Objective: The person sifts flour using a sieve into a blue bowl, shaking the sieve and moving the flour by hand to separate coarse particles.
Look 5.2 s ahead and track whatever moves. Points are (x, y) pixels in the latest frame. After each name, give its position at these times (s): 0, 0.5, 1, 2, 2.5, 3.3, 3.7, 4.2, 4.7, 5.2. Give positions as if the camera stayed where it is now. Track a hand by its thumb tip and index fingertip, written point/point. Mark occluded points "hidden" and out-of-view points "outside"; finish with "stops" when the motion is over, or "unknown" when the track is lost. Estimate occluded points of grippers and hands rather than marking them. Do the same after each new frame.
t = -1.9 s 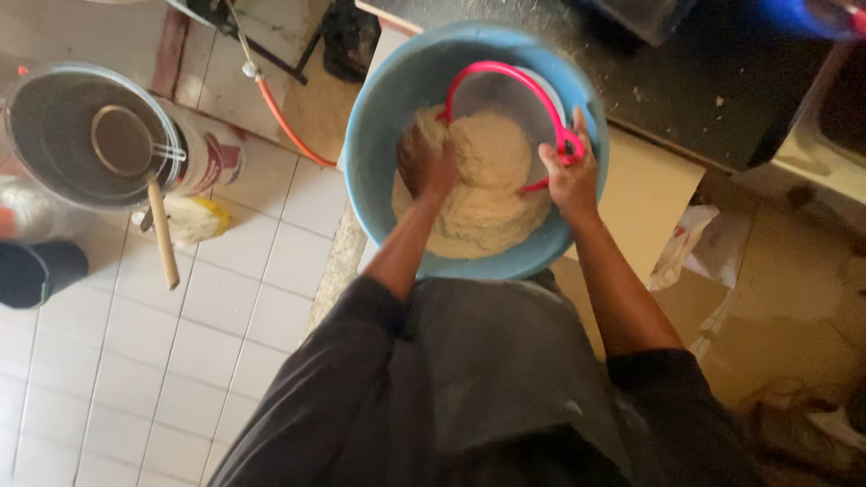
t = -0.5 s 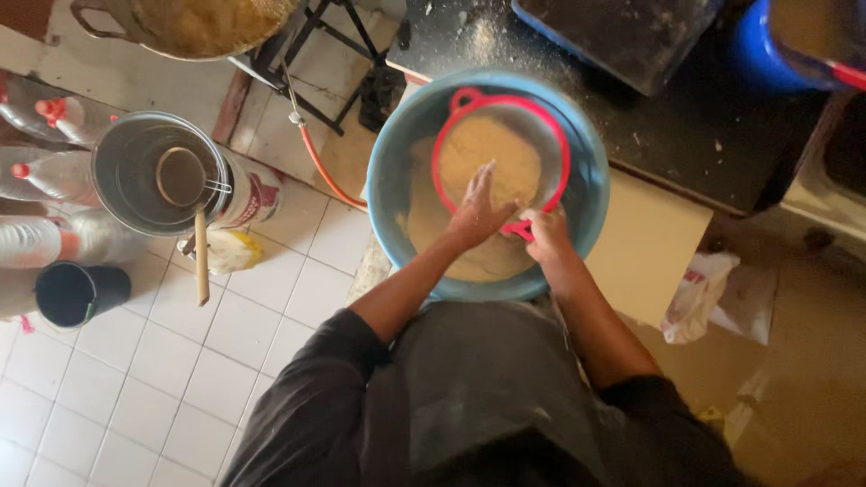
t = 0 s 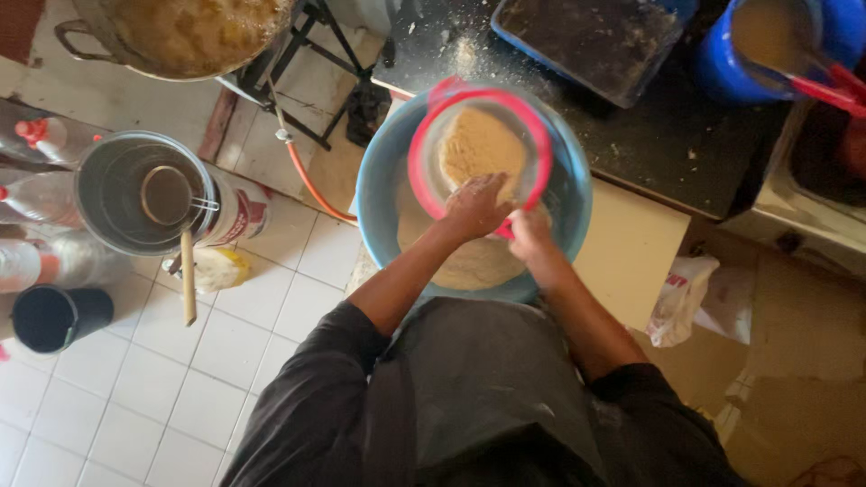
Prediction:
red-rimmed plastic sieve: (480, 160) (457, 175) (466, 185) (464, 194) (471, 194) (478, 180) (496, 181) (480, 194) (471, 191) (472, 177)
left hand: (513, 205)/(504, 173) (491, 184)/(497, 172) (499, 199)/(488, 138) (483, 202)/(497, 170) (484, 203)/(499, 173) (495, 207)/(512, 187) (479, 198)/(493, 182) (482, 182)/(494, 168) (489, 190)/(503, 170) (491, 209)/(513, 184)
right hand: (516, 212)/(519, 197) (501, 216)/(503, 201) (513, 217)/(519, 191) (510, 225)/(516, 190) (521, 225)/(529, 186) (529, 224)/(535, 195) (528, 226)/(528, 192) (522, 227)/(525, 196) (521, 225)/(528, 190) (522, 217)/(536, 178)

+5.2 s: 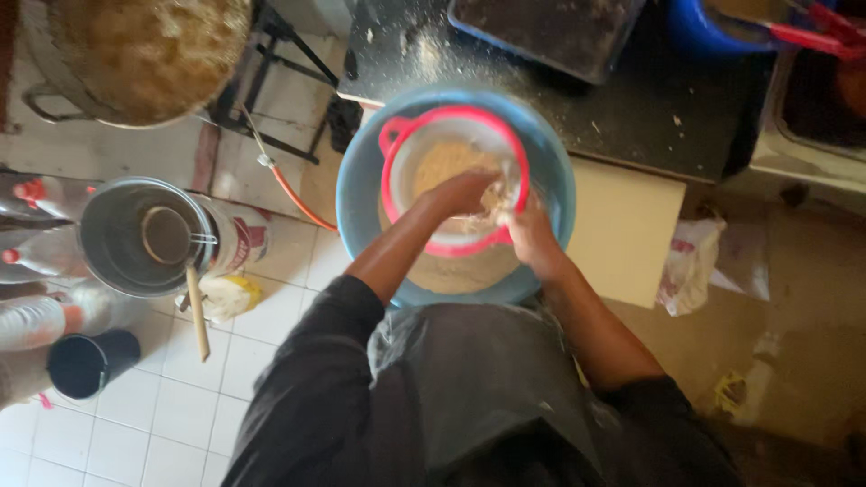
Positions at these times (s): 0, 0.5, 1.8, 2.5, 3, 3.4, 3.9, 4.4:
red-rimmed plastic sieve: (455, 180) (473, 172) (477, 185) (451, 174) (474, 160) (491, 155) (487, 163) (469, 188)
left hand: (482, 208)/(500, 180) (479, 219)/(502, 190) (479, 202)/(502, 180) (484, 209)/(493, 191) (485, 177)/(487, 152) (488, 200)/(485, 138) (468, 195)/(482, 186) (470, 178)/(473, 160)
right hand: (511, 212)/(519, 172) (515, 213)/(523, 196) (520, 215)/(513, 193) (514, 214)/(523, 176) (517, 208)/(521, 177) (526, 206)/(534, 180) (525, 206)/(525, 176) (513, 215)/(510, 186)

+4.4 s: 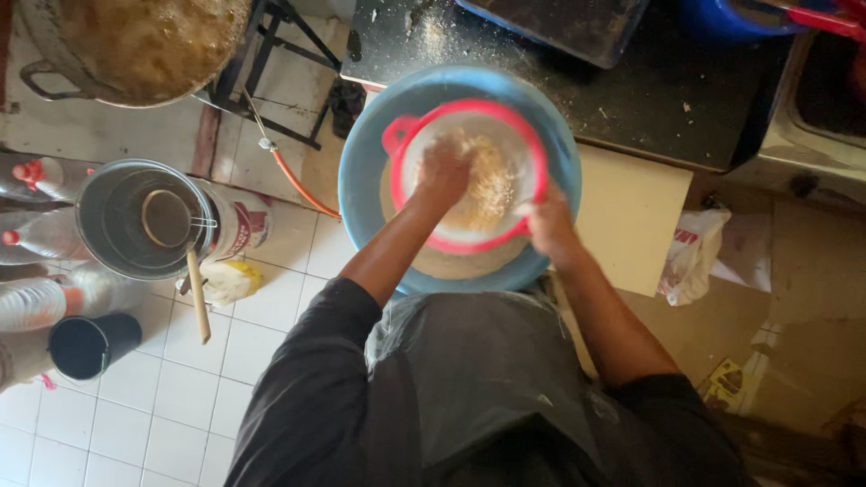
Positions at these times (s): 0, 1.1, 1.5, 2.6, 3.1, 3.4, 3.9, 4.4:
red-rimmed plastic sieve: (468, 176) (452, 166) (468, 147) (467, 168) outside outside (649, 83) (484, 158)
left hand: (469, 165)/(473, 147) (387, 161)/(384, 159) (376, 158)/(386, 158) (379, 154)/(390, 143) (407, 140)/(378, 114) (448, 185)/(432, 158) (485, 228)/(487, 213) (484, 222)/(476, 205)
right hand: (513, 204)/(510, 175) (504, 203)/(507, 170) (513, 195)/(523, 167) (517, 199)/(521, 171) (643, 4)/outside (606, 20)/outside (661, 143)/(702, 109) (539, 204)/(546, 152)

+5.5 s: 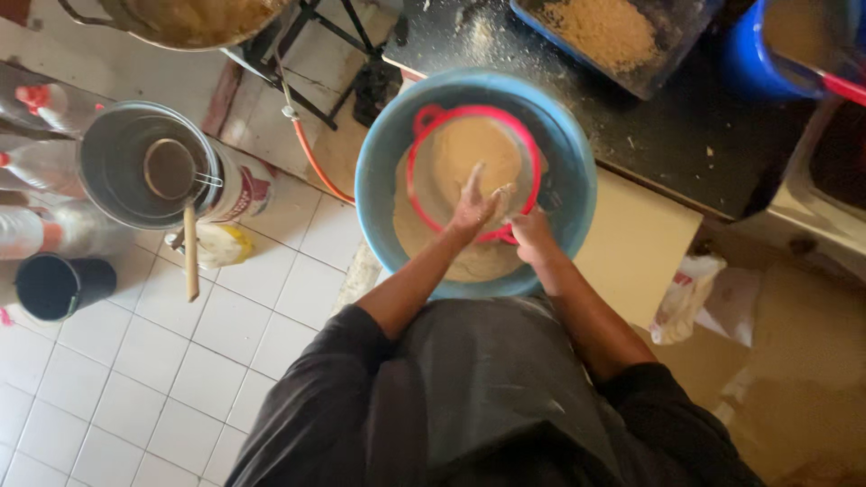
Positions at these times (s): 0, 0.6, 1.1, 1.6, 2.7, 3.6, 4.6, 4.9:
red-rimmed plastic sieve: (474, 173) (480, 168) (494, 165) (502, 159) (468, 185) (501, 179) (474, 186) (476, 187)
left hand: (510, 198)/(487, 164) (524, 205)/(514, 164) (521, 208)/(516, 175) (505, 196)/(498, 146) (492, 195)/(504, 164) (492, 196)/(508, 174) (489, 197)/(510, 175) (493, 206)/(517, 175)
right hand: (515, 216)/(518, 202) (519, 214)/(522, 200) (519, 214)/(522, 200) (518, 214)/(525, 195) (515, 214)/(520, 190) (532, 220)/(538, 186) (526, 217)/(534, 180) (526, 219)/(530, 185)

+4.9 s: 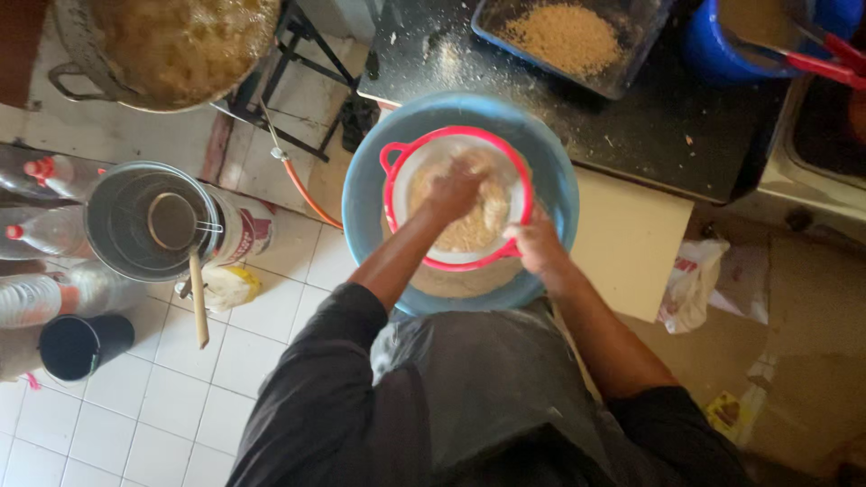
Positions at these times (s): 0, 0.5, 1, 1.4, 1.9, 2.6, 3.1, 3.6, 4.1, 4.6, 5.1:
red-rimmed plastic sieve: (459, 198) (457, 182) (468, 175) (458, 197) (458, 179) (460, 194) (454, 186) (480, 172) (473, 187) (449, 193) (478, 175)
left hand: (479, 214)/(499, 181) (476, 211)/(493, 185) (469, 208)/(483, 194) (474, 203)/(488, 182) (474, 213)/(496, 191) (476, 197)/(485, 182) (472, 211)/(491, 194) (476, 202)/(489, 192) (472, 192)/(478, 178) (484, 205)/(496, 197) (486, 208)/(492, 191)

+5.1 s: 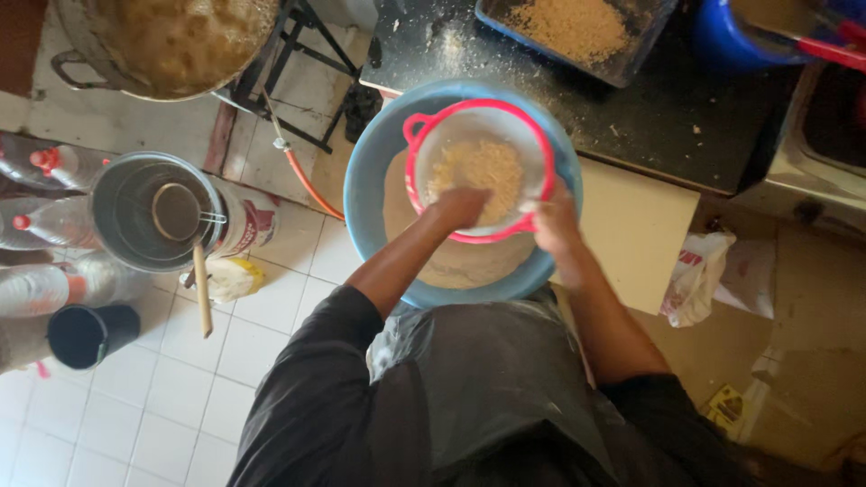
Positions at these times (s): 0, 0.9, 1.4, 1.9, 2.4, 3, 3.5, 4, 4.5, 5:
red-rimmed plastic sieve: (480, 170) (486, 166) (482, 170) (451, 191) (480, 167) (476, 162) (469, 173) (464, 172) (480, 178) (478, 189)
left hand: (489, 204)/(494, 187) (491, 195)/(487, 135) (473, 192)/(482, 181) (488, 196)/(497, 174) (401, 167)/(377, 159) (387, 173)/(390, 164) (409, 178)/(382, 159) (468, 196)/(472, 195) (431, 164)/(425, 161) (390, 161)/(354, 142)
right hand: (515, 211)/(521, 180) (524, 209)/(531, 180) (521, 205)/(523, 183) (510, 213)/(512, 188) (516, 210)/(518, 185) (511, 213)/(512, 185) (512, 203)/(516, 172) (512, 201)/(512, 169) (522, 215)/(526, 192) (512, 224)/(521, 198)

